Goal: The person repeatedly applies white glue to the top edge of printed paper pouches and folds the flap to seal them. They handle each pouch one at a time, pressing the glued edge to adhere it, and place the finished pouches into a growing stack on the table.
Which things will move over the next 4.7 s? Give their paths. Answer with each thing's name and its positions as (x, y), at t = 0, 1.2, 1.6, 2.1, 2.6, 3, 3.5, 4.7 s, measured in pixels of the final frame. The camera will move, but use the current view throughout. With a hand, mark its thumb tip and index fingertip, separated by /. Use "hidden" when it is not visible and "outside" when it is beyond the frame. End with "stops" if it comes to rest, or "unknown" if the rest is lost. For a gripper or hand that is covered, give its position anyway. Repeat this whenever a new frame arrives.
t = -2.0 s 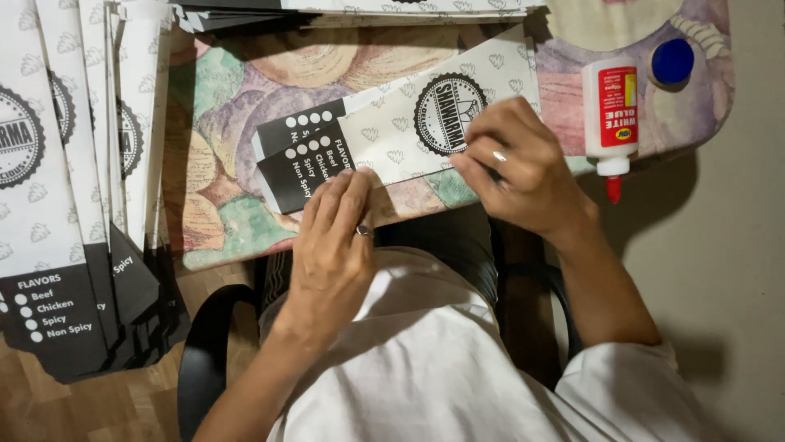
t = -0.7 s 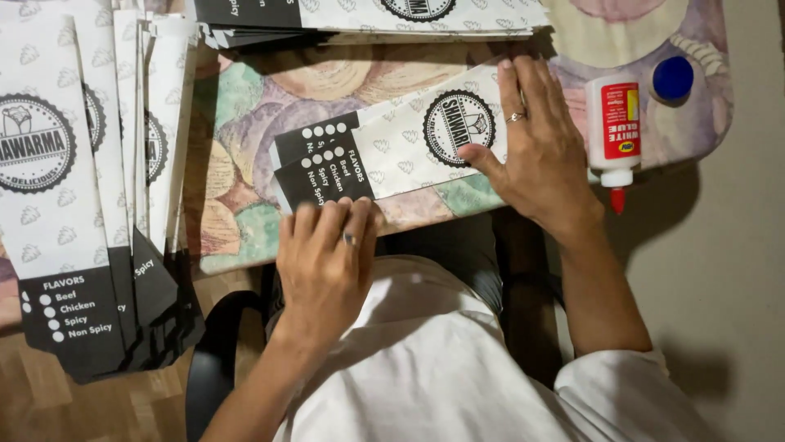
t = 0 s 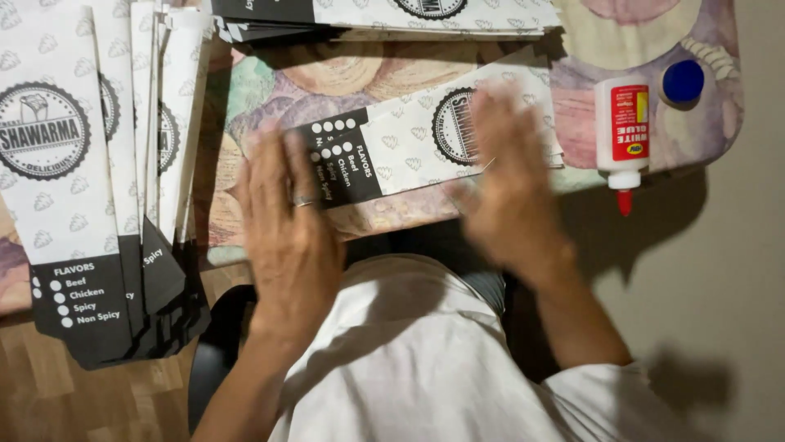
white glue bottle with red nozzle: (623, 126) (624, 130) (696, 129) (696, 158) (667, 156) (581, 157) (409, 163) (622, 120)
printed shawarma paper pouch: (423, 142) (91, 141) (98, 137) stops
printed shawarma paper pouch: (374, 112) (374, 112) (436, 130) (439, 126) (439, 127) (433, 125) (427, 106) (434, 127)
left hand: (316, 204)/(293, 139) (66, 288)/(51, 210) (385, 187)/(384, 156) (378, 145)/(381, 138) (356, 90)/(339, 109) (351, 91)/(345, 101) (352, 88)/(330, 106) (381, 171)/(392, 162)
right hand: (440, 187)/(479, 101) (607, 147)/(655, 119) (668, 143)/(696, 130) (681, 166)/(712, 160) (652, 162)/(692, 149) (570, 169)/(623, 145) (392, 182)/(426, 169) (504, 166)/(505, 153)

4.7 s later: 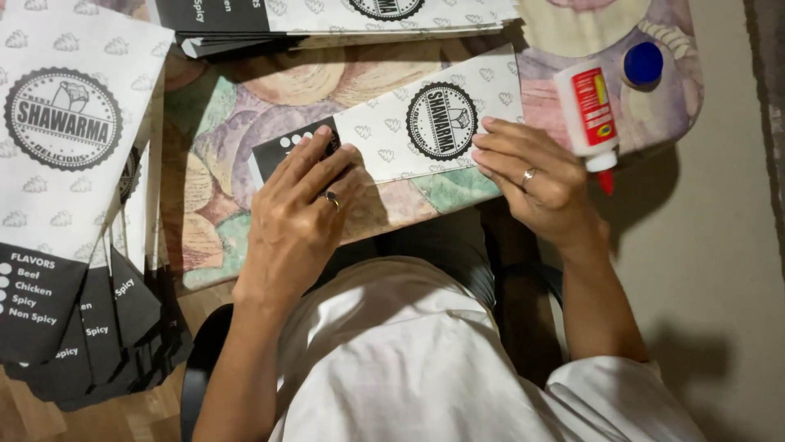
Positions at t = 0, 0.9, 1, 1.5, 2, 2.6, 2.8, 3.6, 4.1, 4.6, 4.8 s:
left hand: (352, 182)/(362, 172) (357, 184)/(340, 202) (356, 185)/(343, 200) (335, 188)/(331, 223) (351, 228)/(340, 188) (359, 225)/(351, 189) (359, 225)/(347, 189) (342, 187)/(273, 141) (280, 202)/(283, 193) (391, 167)/(371, 105) (391, 172)/(378, 106)
right hand: (474, 165)/(473, 153) (477, 154)/(475, 154) (478, 153)/(475, 155) (478, 152)/(475, 156) (489, 196)/(488, 153) (392, 173)/(380, 142) (431, 154)/(441, 74) (454, 162)/(483, 65) (458, 159)/(485, 66) (446, 163)/(521, 52) (395, 211)/(421, 97)

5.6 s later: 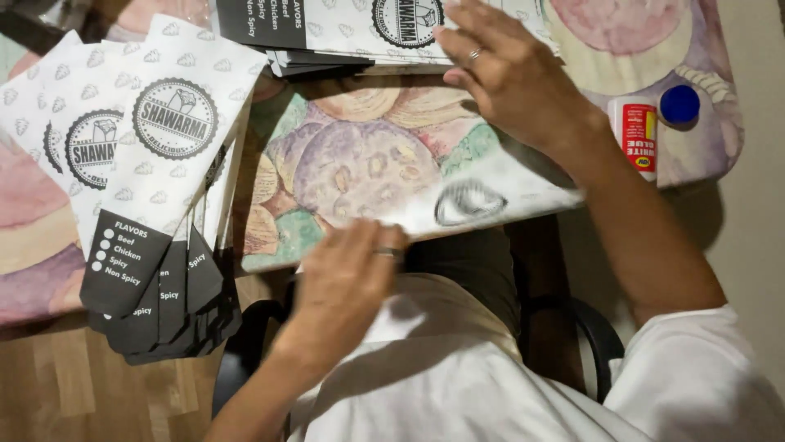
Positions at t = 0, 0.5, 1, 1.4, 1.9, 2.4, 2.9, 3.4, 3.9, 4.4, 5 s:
white glue bottle with red nozzle: (635, 138) (635, 138) (635, 138) (635, 138) (630, 139) (691, 160) (649, 169) (538, 186) (394, 214) (648, 138) (631, 139)
printed shawarma paper pouch: (448, 206) (335, 178) (210, 147) (160, 180) stops
printed shawarma paper pouch: (365, 25) (437, 51) (439, 169) (438, 169) (442, 172) (451, 157) (446, 161) (438, 153) (437, 149) (440, 159) (444, 162)
left hand: (371, 272)/(395, 240) (99, 192)/(79, 207) (298, 193)/(242, 157) (254, 157)/(212, 143) (414, 206)/(419, 172) (416, 182)/(421, 179) (392, 144)/(361, 166) (386, 145)/(368, 154) (390, 139)/(370, 153) (412, 194)/(412, 185) (418, 223)/(428, 182)
right hand: (447, 77)/(438, 32) (515, 69)/(519, 82) (525, 204)/(507, 187) (499, 206)/(506, 191) (623, 158)/(664, 126) (688, 169)/(731, 140) (640, 176)/(691, 159) (530, 195)/(579, 175) (375, 235)/(402, 195) (657, 127)/(696, 131) (467, 230)/(469, 194)

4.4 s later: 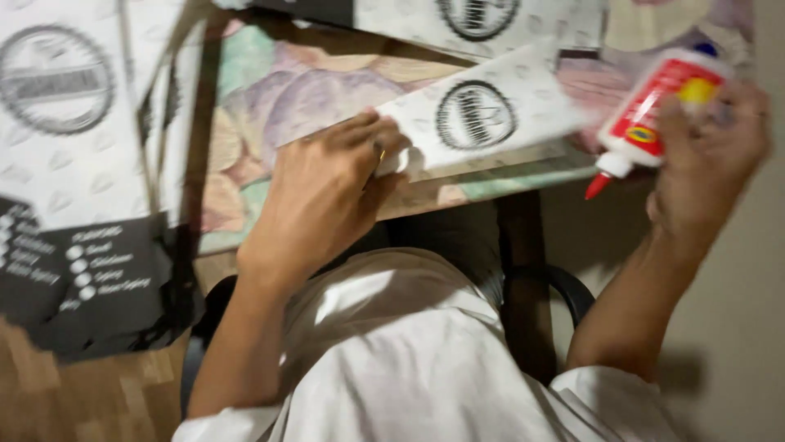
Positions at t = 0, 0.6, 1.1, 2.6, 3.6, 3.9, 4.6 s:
white glue bottle with red nozzle: (659, 108) (648, 109) (648, 109) (648, 109) (648, 109) (638, 114) (653, 156)
printed shawarma paper pouch: (435, 129) (434, 133) (434, 134) (25, 149) (70, 160) stops
printed shawarma paper pouch: (429, 18) (429, 18) (429, 18) outside (431, 143) stops
left hand: (401, 169)/(401, 158) (405, 201)/(420, 155) (417, 226)/(366, 155) (9, 244)/(21, 255) (396, 190)/(407, 178) (396, 177)/(404, 166) (374, 124)/(357, 138)
right hand: (670, 95)/(713, 102) (460, 210)/(464, 169) (492, 204)/(505, 159) (518, 29)/(475, 15) (636, 121)/(657, 103) (619, 133)/(654, 112) (632, 167)/(692, 148)

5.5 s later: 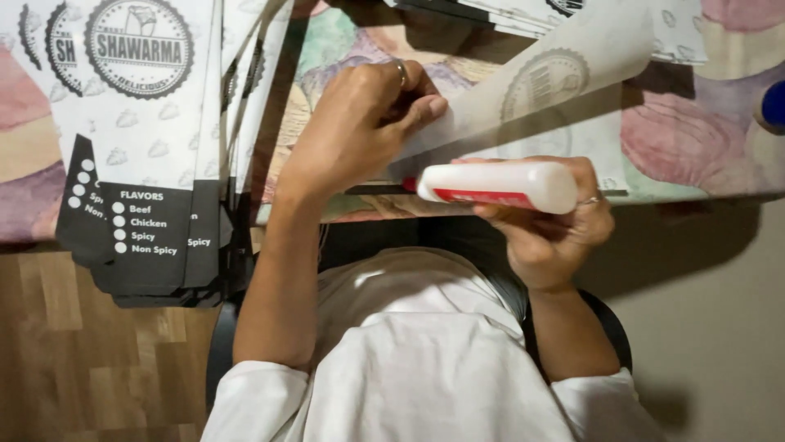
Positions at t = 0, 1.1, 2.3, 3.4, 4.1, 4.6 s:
white glue bottle with red nozzle: (497, 185) (722, 132) stops
printed shawarma paper pouch: (497, 123) (497, 148) (493, 142) (498, 156) stops
left hand: (441, 102)/(416, 121) (440, 195)/(469, 167) (436, 212)/(428, 158) (487, 196)/(494, 195) stops
right hand: (471, 202)/(523, 172) (715, 170)/(707, 164) (549, 212)/(604, 157) (575, 197)/(574, 196) (576, 199)/(577, 199) (564, 196)/(567, 197)

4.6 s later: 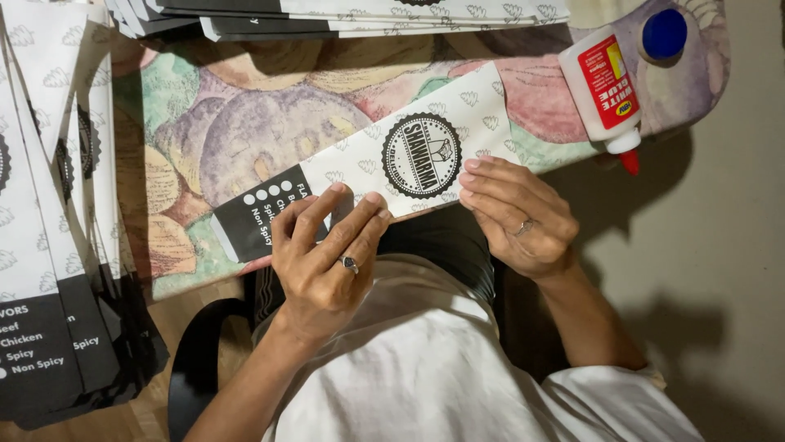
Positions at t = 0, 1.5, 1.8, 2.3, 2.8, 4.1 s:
printed shawarma paper pouch: (380, 169) (365, 181) (371, 174) (376, 178) (368, 278) outside
printed shawarma paper pouch: (374, 6) (374, 6) (374, 6) (374, 6) outside (387, 151)
left hand: (375, 213)/(387, 212) (341, 229)/(329, 208) (362, 207)/(357, 162) (383, 243)/(237, 181) (256, 294)/(237, 255) (332, 202)/(350, 185)
right hand: (460, 193)/(461, 196) (451, 189)/(457, 137) (406, 244)/(415, 107) (445, 184)/(482, 80) (438, 31)/outside (607, 103)/(626, 74)

